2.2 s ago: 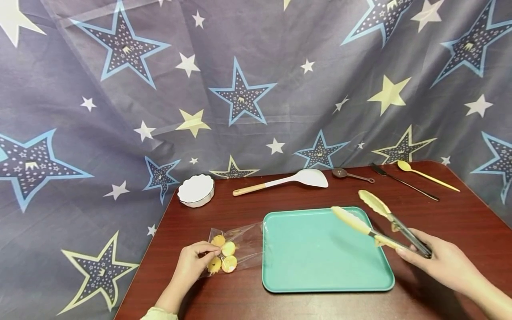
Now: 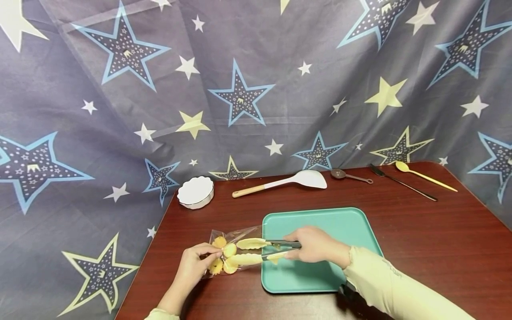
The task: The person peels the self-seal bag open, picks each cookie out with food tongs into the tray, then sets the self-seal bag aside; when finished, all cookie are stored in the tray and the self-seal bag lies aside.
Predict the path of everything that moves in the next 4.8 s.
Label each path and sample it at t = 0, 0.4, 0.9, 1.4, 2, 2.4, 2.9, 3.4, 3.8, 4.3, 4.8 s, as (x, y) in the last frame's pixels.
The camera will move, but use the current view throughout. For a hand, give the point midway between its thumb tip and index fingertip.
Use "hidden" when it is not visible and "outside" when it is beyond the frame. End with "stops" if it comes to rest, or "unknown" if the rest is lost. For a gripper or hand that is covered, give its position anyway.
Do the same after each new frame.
yellow-tipped metal tongs: (266, 251) (263, 251) (260, 251) (260, 253) (260, 251) (259, 254) (260, 255) (260, 254) (259, 257) stops
right hand: (278, 247) (274, 248) (272, 247) (271, 249) (272, 250) (271, 252) (271, 254) (271, 256) stops

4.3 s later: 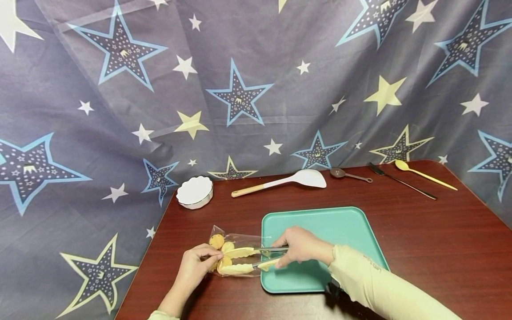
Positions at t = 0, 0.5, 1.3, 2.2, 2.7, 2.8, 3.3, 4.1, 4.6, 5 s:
yellow-tipped metal tongs: (257, 259) (256, 259) (262, 255) (291, 246) (294, 250) (292, 251) (293, 246) (279, 250) stops
round golden cookie: (224, 265) (223, 270) (228, 268) (258, 253) (257, 254) (256, 251) stops
right hand: (268, 258) (269, 259) (275, 257) (304, 250) (308, 251) (306, 251) (306, 247) (290, 247) stops

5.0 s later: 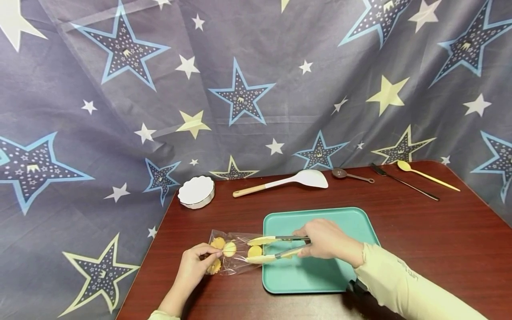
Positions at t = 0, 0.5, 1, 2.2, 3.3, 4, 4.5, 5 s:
yellow-tipped metal tongs: (278, 248) (280, 245) (295, 240) (312, 226) (309, 243) (287, 247) (266, 250) (259, 250)
round golden cookie: (255, 252) (256, 249) (267, 243) (288, 225) stops
right hand: (290, 244) (292, 241) (308, 238) (324, 227) (323, 242) (300, 246) (278, 247) (270, 248)

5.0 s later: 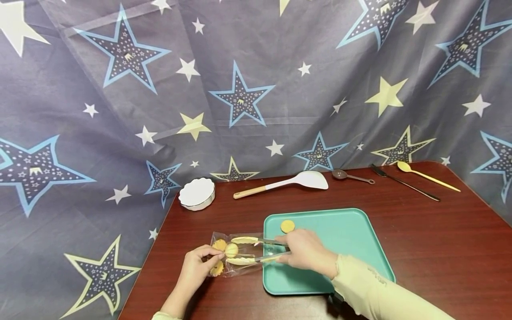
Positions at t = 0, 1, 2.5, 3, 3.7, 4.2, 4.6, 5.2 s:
yellow-tipped metal tongs: (259, 251) (264, 250) (342, 226) (342, 228) (313, 241) (291, 247) (272, 251) (257, 252)
round pale yellow cookie: (232, 251) (236, 251) (310, 221) stops
right hand: (270, 249) (275, 250) (353, 231) (354, 231) (327, 241) (304, 246) (285, 247) (269, 249)

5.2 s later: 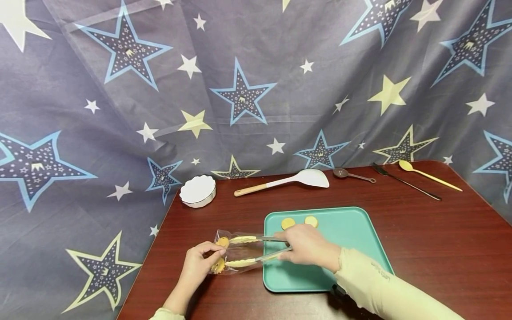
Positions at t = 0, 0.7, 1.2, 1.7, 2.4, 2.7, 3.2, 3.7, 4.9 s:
yellow-tipped metal tongs: (258, 250) (254, 253) (254, 252) (251, 253) stops
right hand: (270, 247) (265, 251) (265, 249) (261, 252) stops

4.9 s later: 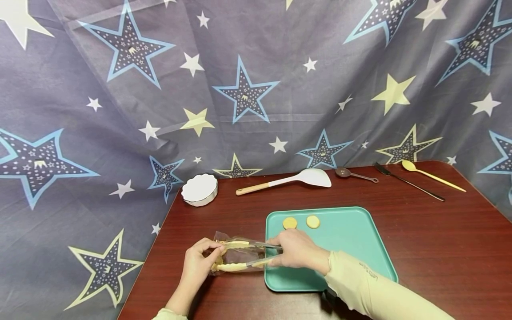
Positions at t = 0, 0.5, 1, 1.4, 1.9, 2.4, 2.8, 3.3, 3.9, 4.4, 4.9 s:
yellow-tipped metal tongs: (250, 254) (250, 254) (251, 252) (249, 251) (247, 253) (248, 254) (247, 253) (248, 255) (251, 255) (253, 255) (263, 251)
yellow scalloped cookie: (216, 266) (216, 265) (215, 266) (215, 266) (217, 264) (219, 261) (219, 261) (220, 260) (221, 259) (222, 259) (228, 256)
right hand: (261, 253) (260, 251) (261, 249) (260, 250) (258, 251) (258, 252) (258, 251) (258, 251) (261, 252) (263, 253) (274, 250)

